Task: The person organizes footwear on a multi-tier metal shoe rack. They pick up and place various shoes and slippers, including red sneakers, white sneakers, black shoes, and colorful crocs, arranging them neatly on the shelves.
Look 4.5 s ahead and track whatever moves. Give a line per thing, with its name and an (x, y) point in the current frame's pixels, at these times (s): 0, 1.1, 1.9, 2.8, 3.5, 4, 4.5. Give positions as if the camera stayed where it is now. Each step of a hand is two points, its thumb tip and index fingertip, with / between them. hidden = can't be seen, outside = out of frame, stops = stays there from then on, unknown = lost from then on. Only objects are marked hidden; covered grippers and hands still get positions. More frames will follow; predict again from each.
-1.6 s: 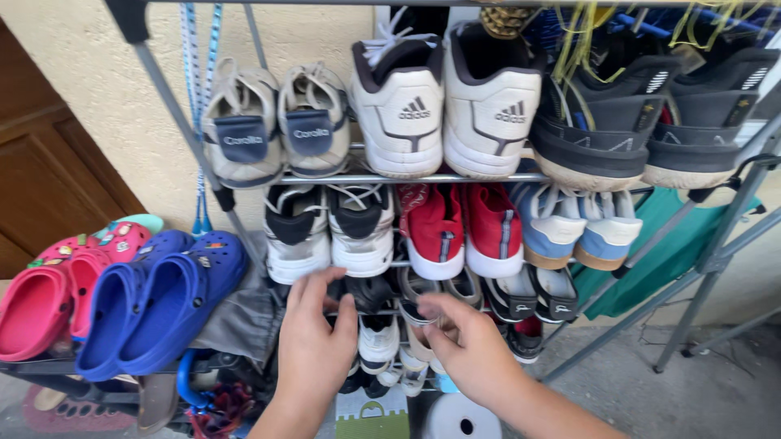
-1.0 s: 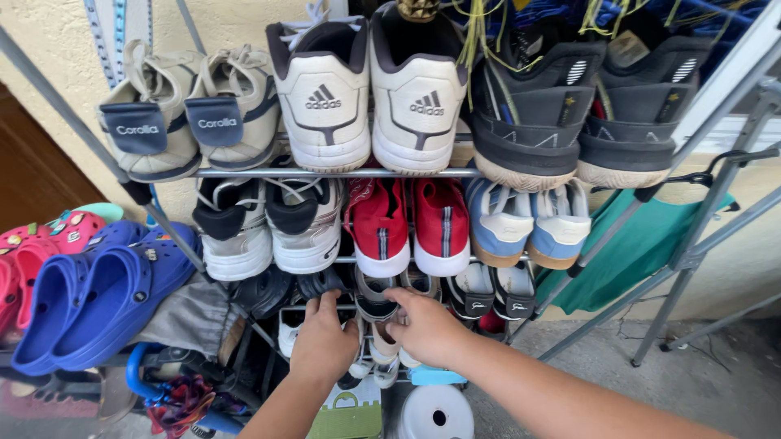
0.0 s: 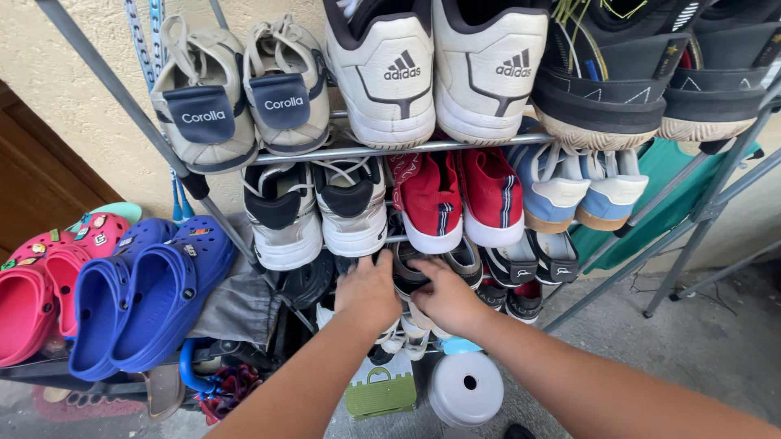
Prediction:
left hand: (393, 296)/(387, 252) (468, 270)/(462, 247) (508, 274)/(498, 261) (573, 212)/(542, 166) (585, 219)/(556, 198) (550, 239)/(525, 201) (458, 227)/(413, 176)
right hand: (415, 297)/(412, 263) (488, 279)/(480, 250) (556, 277)/(552, 263) (603, 222)/(646, 165) (605, 209)/(625, 176) (626, 208)/(652, 169) (484, 222)/(502, 169)

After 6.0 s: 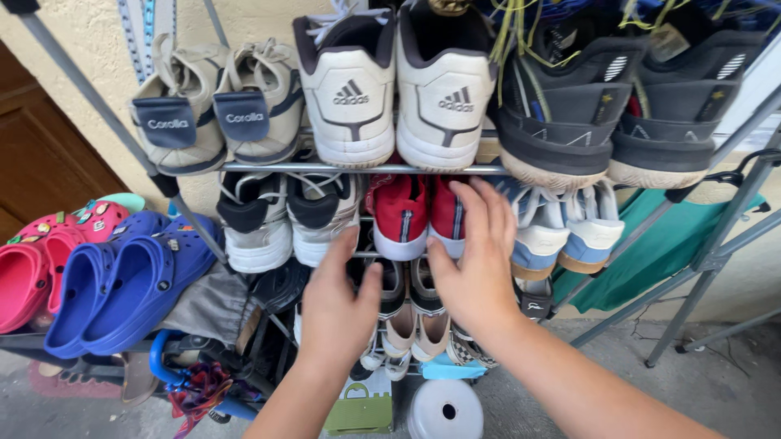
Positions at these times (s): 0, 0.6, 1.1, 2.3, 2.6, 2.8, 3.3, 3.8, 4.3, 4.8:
light blue sneaker with gum sole: (538, 234) (538, 234) (538, 234) (538, 234) (538, 235) (535, 231) (543, 231) (522, 227) (517, 227) (524, 236)
red sneaker with white sole: (449, 216) (449, 216) (449, 216) (449, 216) (449, 216) (449, 216) (449, 216) (468, 208) (462, 208) hidden
left hand: (373, 271)/(349, 233) (271, 235)/(247, 199) (269, 229)/(247, 192) (523, 299)/(512, 252) (544, 269)/(544, 233) (539, 261)/(542, 226) (534, 254)/(533, 204) (479, 225)/(483, 205) (481, 241)/(482, 207) (572, 203)/(528, 131)
right hand: (435, 245)/(455, 188) (315, 235)/(322, 199) (316, 234)/(327, 197) (571, 266)/(585, 238) (584, 248)/(587, 225) (585, 248)/(586, 229) (582, 246)/(592, 213) (525, 245)/(531, 217) (519, 248)/(525, 218) (623, 208)/(678, 185)

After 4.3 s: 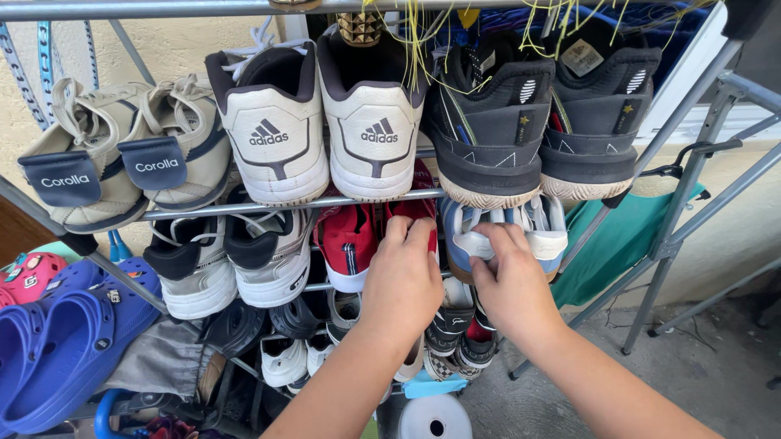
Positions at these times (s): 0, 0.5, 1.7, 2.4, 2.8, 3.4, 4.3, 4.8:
white Adidas sneaker: (273, 127) (273, 127) (273, 127) (273, 127) (286, 113) (264, 122) (270, 128) (270, 128)
white Adidas sneaker: (372, 124) (372, 124) (372, 124) (372, 124) (385, 114) (369, 118) (381, 125) (381, 125)
left hand: (432, 259)/(430, 224) (505, 222)/(454, 151) (547, 180)/(457, 71) (325, 205)/(269, 142) (320, 151)/(242, 69) (257, 174)/(192, 92) (119, 200)/(79, 151) (146, 214)/(77, 146)
right hand: (472, 262)/(475, 230) (561, 218)/(609, 192) (556, 163)/(665, 94) (441, 188)/(469, 101) (365, 148)/(411, 80) (366, 144)/(390, 74) (163, 191)/(162, 140) (162, 211)/(147, 133)

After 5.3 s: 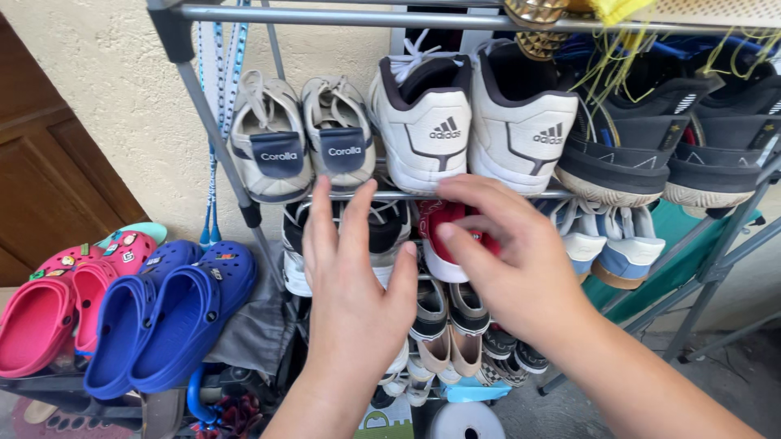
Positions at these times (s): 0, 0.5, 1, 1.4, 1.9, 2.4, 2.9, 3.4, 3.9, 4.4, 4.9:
left hand: (407, 248)/(365, 182) (548, 224)/(517, 159) (566, 222)/(537, 131) (532, 314)/(508, 278) (544, 337)/(524, 299) (458, 327)/(441, 298) (436, 331)/(434, 305) (452, 329)/(444, 301) (378, 331)/(365, 309) (340, 324)/(335, 311) (356, 365)/(354, 337)
right hand: (446, 235)/(439, 191) (682, 200)/(704, 157) (706, 189)/outside (625, 306)/(651, 266) (561, 343)/(557, 298) (523, 338)/(511, 302) (481, 328)/(471, 301) (476, 339)/(469, 298) (418, 348)/(406, 315) (394, 342)/(394, 306) (416, 381)/(412, 338)

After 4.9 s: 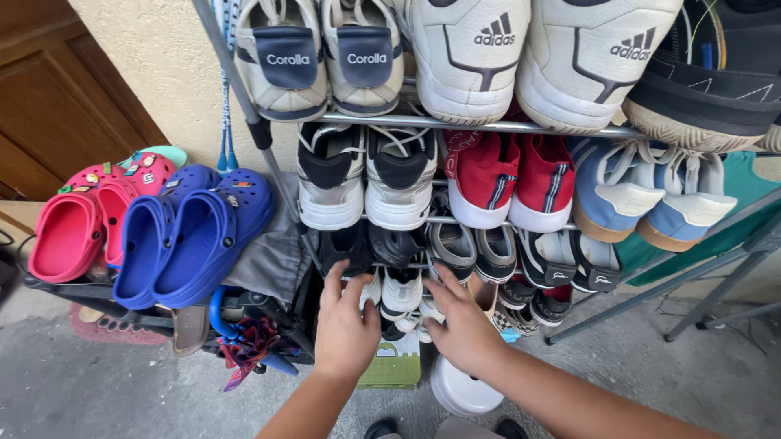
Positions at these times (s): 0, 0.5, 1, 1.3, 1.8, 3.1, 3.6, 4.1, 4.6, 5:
left hand: (367, 304)/(366, 277) (440, 343)/(437, 319) (507, 325)/(499, 295) (512, 314)/(511, 302) (520, 316)/(516, 304) (390, 324)/(388, 294) (364, 314)/(361, 295) (364, 310)/(358, 289) (376, 325)/(374, 299) (429, 292)/(423, 251)
right hand: (428, 323)/(427, 281) (521, 347)/(525, 305) (553, 343)/(549, 307) (544, 335)/(535, 310) (545, 327)/(542, 305) (447, 335)/(440, 292) (406, 322)/(404, 296) (399, 321)/(407, 300) (399, 324)/(403, 287) (446, 298)/(446, 271)

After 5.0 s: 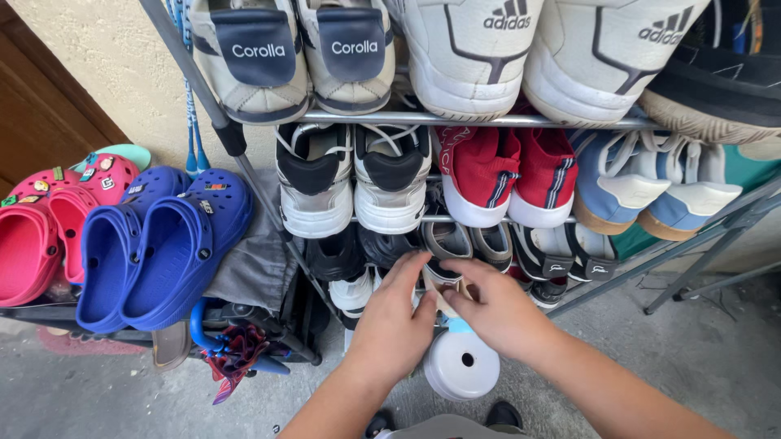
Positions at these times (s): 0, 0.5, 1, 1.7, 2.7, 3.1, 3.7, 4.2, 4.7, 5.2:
left hand: (431, 294)/(422, 250) (504, 212)/(468, 143) (499, 194)/(481, 152) (642, 198)/(638, 168) (498, 286)/(489, 277) (429, 277)/(427, 271) (466, 256)/(461, 244) (319, 230)/(321, 216) (144, 246)/(138, 231) (168, 243)/(155, 232)
right hand: (447, 297)/(445, 268) (543, 189)/(577, 135) (531, 196)/(550, 150) (685, 204)/(688, 175) (493, 264)/(477, 255) (440, 271)/(426, 264) (477, 255)/(460, 242) (339, 245)/(327, 225) (176, 260)/(189, 231) (195, 278)/(209, 240)

